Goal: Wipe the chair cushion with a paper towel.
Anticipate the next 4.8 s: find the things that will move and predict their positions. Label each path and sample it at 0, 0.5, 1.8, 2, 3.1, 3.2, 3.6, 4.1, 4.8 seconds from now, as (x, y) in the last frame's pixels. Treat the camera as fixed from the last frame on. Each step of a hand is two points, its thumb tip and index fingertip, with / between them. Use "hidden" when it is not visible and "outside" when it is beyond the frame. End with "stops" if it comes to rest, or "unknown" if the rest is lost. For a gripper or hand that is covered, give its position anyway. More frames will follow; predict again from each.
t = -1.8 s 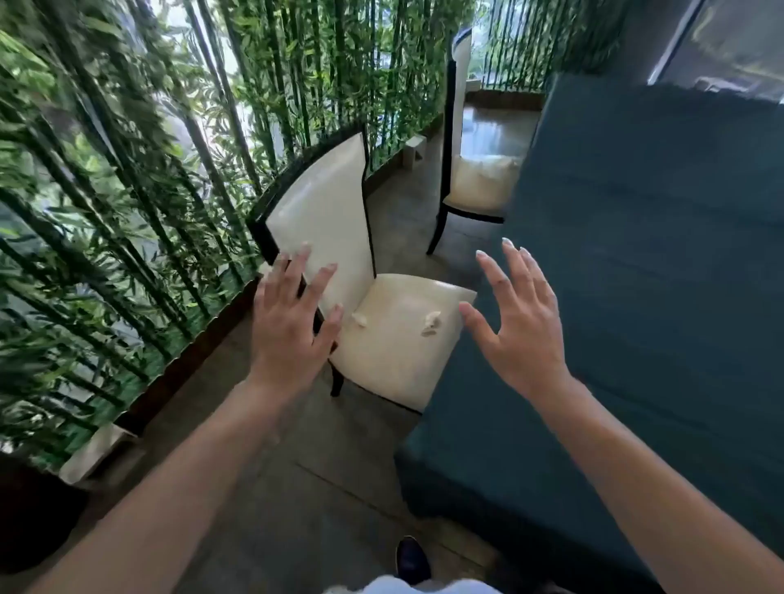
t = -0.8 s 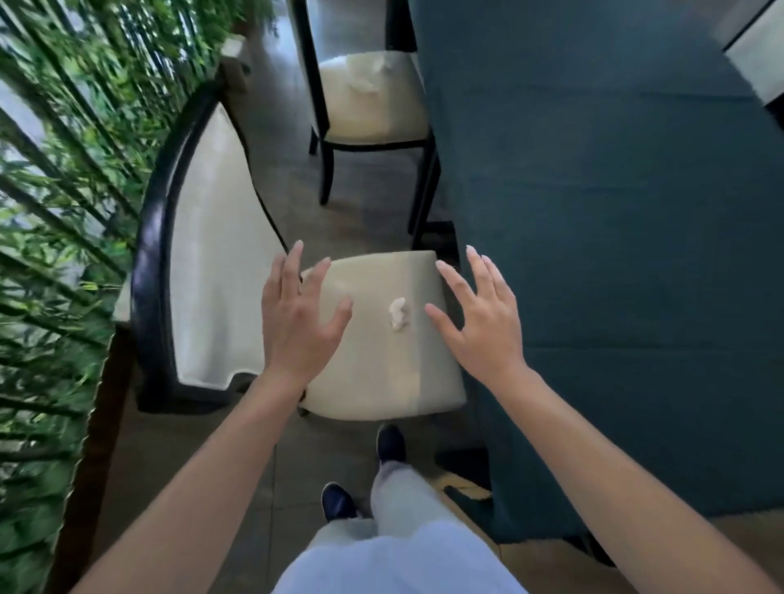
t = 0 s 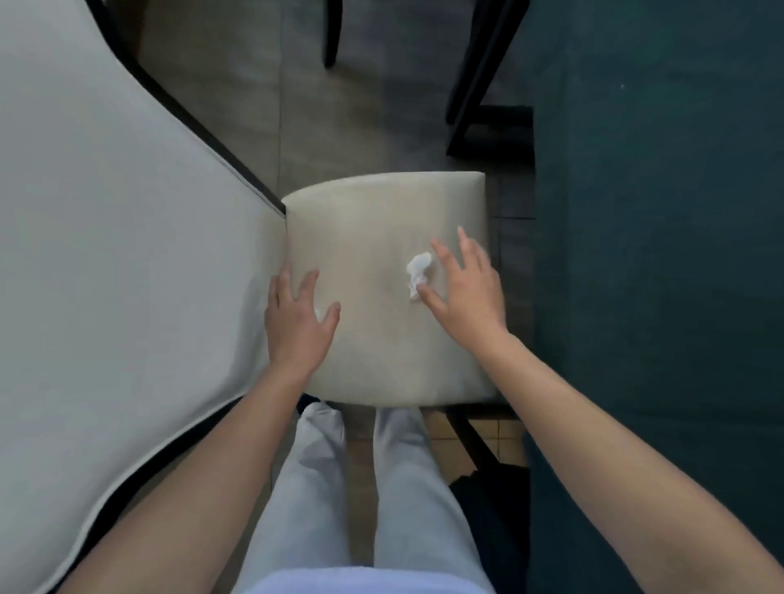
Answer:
crumpled white paper towel: (312, 318) (312, 318) (336, 277) (331, 262) hidden hidden hidden hidden hidden
left hand: (334, 304)/(313, 274) (329, 316)/(311, 290) (338, 285)/(347, 261) (334, 267)/(343, 238) unknown
right hand: (423, 282)/(437, 240) (410, 286)/(416, 251) (423, 279)/(400, 261) (418, 262)/(420, 252) unknown

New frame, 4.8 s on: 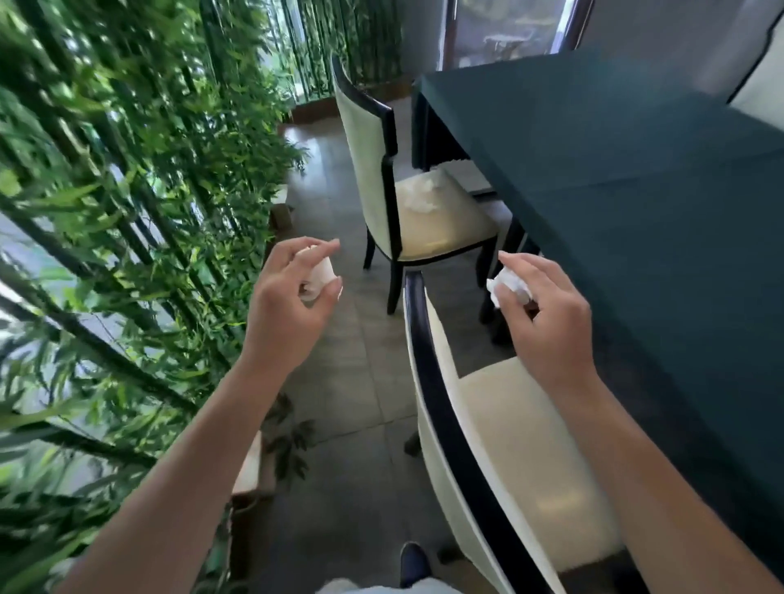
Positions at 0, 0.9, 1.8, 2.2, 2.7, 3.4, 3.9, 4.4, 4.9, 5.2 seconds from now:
crumpled white paper towel: (317, 277) (353, 133) (399, 57) (416, 60) (420, 86) (420, 124) (411, 170) (411, 198) stops
crumpled white paper towel: (510, 287) (463, 156) (476, 84) (485, 81) (466, 85) (451, 111) (430, 152) (423, 177) (423, 186) (425, 187)
left hand: (335, 281)/(332, 242) (362, 139)/(367, 120) (404, 63)/(411, 47) (423, 64)/(423, 49) (427, 88)/(424, 77) (427, 124)/(421, 119) (416, 170)/(410, 169) (419, 197)/(409, 198) (422, 204)/(410, 200) (417, 204)/(409, 201)
right hand: (509, 285)/(508, 259) (462, 153)/(467, 137) (475, 80)/(478, 72) (484, 78)/(482, 70) (468, 87)/(461, 80) (451, 113)/(447, 106) (433, 152)/(429, 151) (427, 175)/(424, 173) (424, 187)/(425, 182) (427, 187)/(424, 186)

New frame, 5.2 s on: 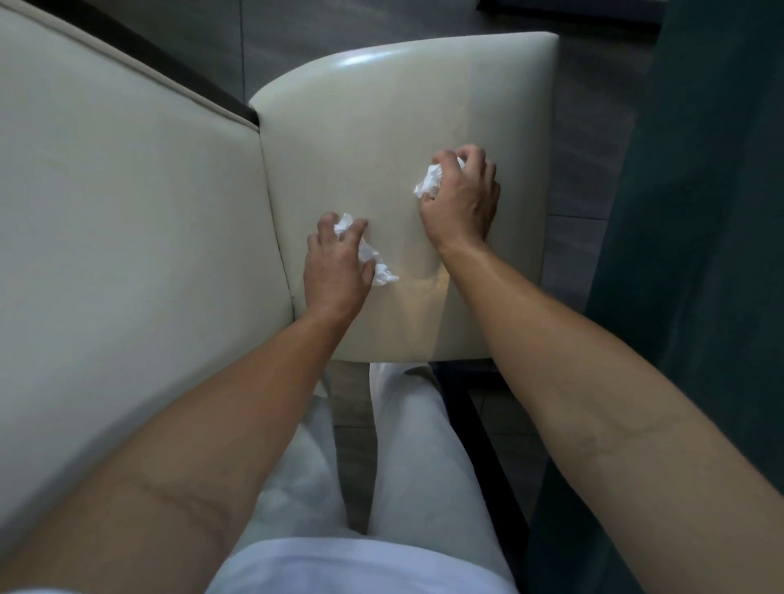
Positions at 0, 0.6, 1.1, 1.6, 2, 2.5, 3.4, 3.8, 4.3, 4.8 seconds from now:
crumpled white paper towel: (353, 236) (337, 201) hidden hidden hidden hidden hidden hidden hidden hidden
crumpled white paper towel: (432, 180) (429, 183) outside hidden hidden hidden hidden hidden hidden hidden
long crumpled white tissue: (379, 267) (368, 224) (530, 47) hidden hidden hidden hidden hidden hidden hidden
small white tissue wad: (443, 173) (428, 178) hidden hidden hidden hidden hidden hidden hidden hidden
left hand: (373, 259)/(361, 223) (347, 221)/(340, 180) unknown

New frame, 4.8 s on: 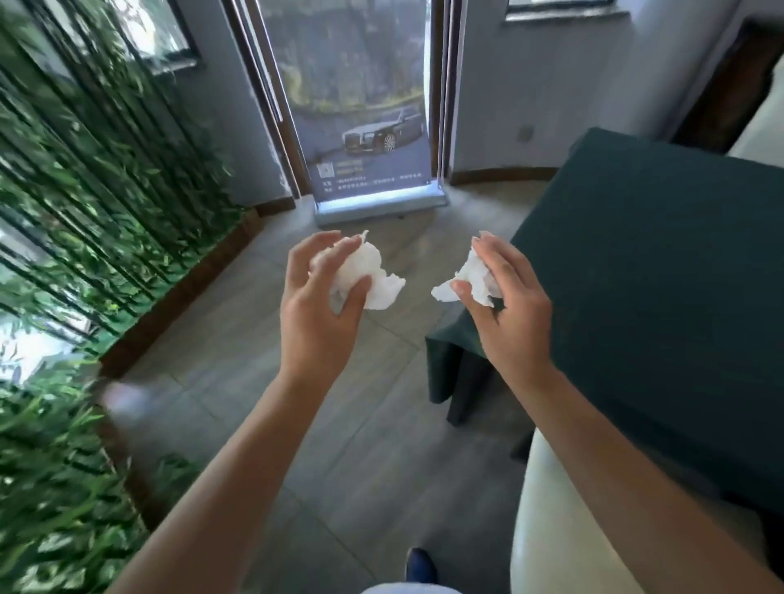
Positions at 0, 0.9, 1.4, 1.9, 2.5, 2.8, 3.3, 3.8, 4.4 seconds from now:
crumpled white paper towel: (361, 272) (421, 92) (490, 47) (555, 12) (633, 4) (661, 17) (715, 15) (769, 29) outside
crumpled white paper towel: (473, 279) (472, 120) (527, 73) (586, 36) (661, 34) (679, 43) (710, 46) (752, 63) outside
long crumpled white tissue: (385, 289) (427, 105) (494, 58) (555, 22) (633, 13) (659, 23) hidden hidden hidden
left hand: (362, 281)/(354, 240) (419, 100)/(423, 73) (489, 54)/(497, 30) (551, 19)/outside (632, 9)/outside (658, 18)/(673, 6) (713, 17)/(730, 6) (767, 31)/outside outside
right hand: (463, 276)/(481, 241) (466, 114)/(487, 101) (521, 65)/(543, 58) (581, 32)/(602, 24) (659, 29)/(679, 23) (675, 37)/(696, 36) (709, 43)/(730, 41) (753, 59)/(774, 59) outside

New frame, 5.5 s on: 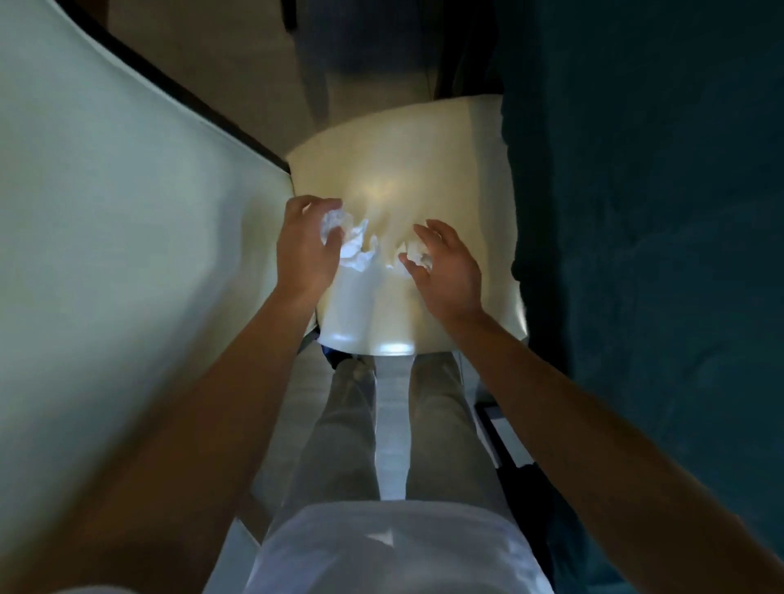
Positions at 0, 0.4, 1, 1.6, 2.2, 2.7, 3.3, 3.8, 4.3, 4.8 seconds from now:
crumpled white paper towel: (343, 233) (359, 246) (360, 261) (346, 275) (342, 296) (337, 289) (310, 200) outside hidden hidden
crumpled white paper towel: (414, 252) (398, 253) (391, 273) (400, 276) (403, 277) (403, 275) (430, 206) (516, 3) hidden hidden
crumpled white tissue: (358, 245) (358, 245) hidden hidden (342, 296) (337, 289) (310, 200) hidden hidden hidden
left hand: (332, 231)/(335, 205) (351, 247)/(353, 227) (374, 262)/(357, 246) (364, 281)/(337, 252) (367, 299)/(338, 280) (347, 296)/(337, 279) (333, 210)/(315, 187) (31, 110)/outside unknown
right hand: (405, 255)/(417, 227) (392, 260)/(400, 232) (398, 287)/(394, 259) (405, 292)/(402, 270) (404, 290)/(405, 270) (404, 284)/(409, 269) (416, 209)/(430, 186) (494, 67)/outside unknown

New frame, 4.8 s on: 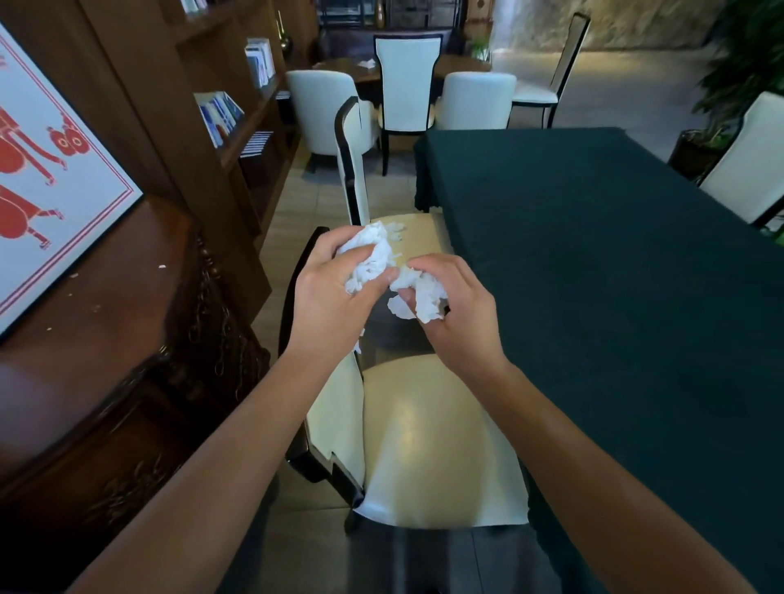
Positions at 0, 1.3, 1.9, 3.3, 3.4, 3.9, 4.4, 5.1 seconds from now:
crumpled white paper towel: (369, 254) (290, 211) (345, 186) (375, 147) (379, 144) (387, 118) (362, 108) (371, 105)
crumpled white paper towel: (419, 294) (378, 250) (413, 241) (421, 211) (425, 206) (404, 161) (391, 137) (391, 134)
left hand: (387, 270)/(368, 245) (300, 225)/(303, 209) (351, 200)/(353, 186) (376, 161)/(385, 145) (379, 160)/(387, 143) (386, 127)/(393, 121) (363, 115)/(366, 108) (372, 107)/(375, 105)
right hand: (411, 297)/(413, 265) (377, 244)/(383, 226) (421, 240)/(422, 221) (424, 214)/(432, 188) (428, 212)/(433, 185) (405, 162)/(412, 145) (388, 130)/(398, 129) (391, 131)/(396, 126)

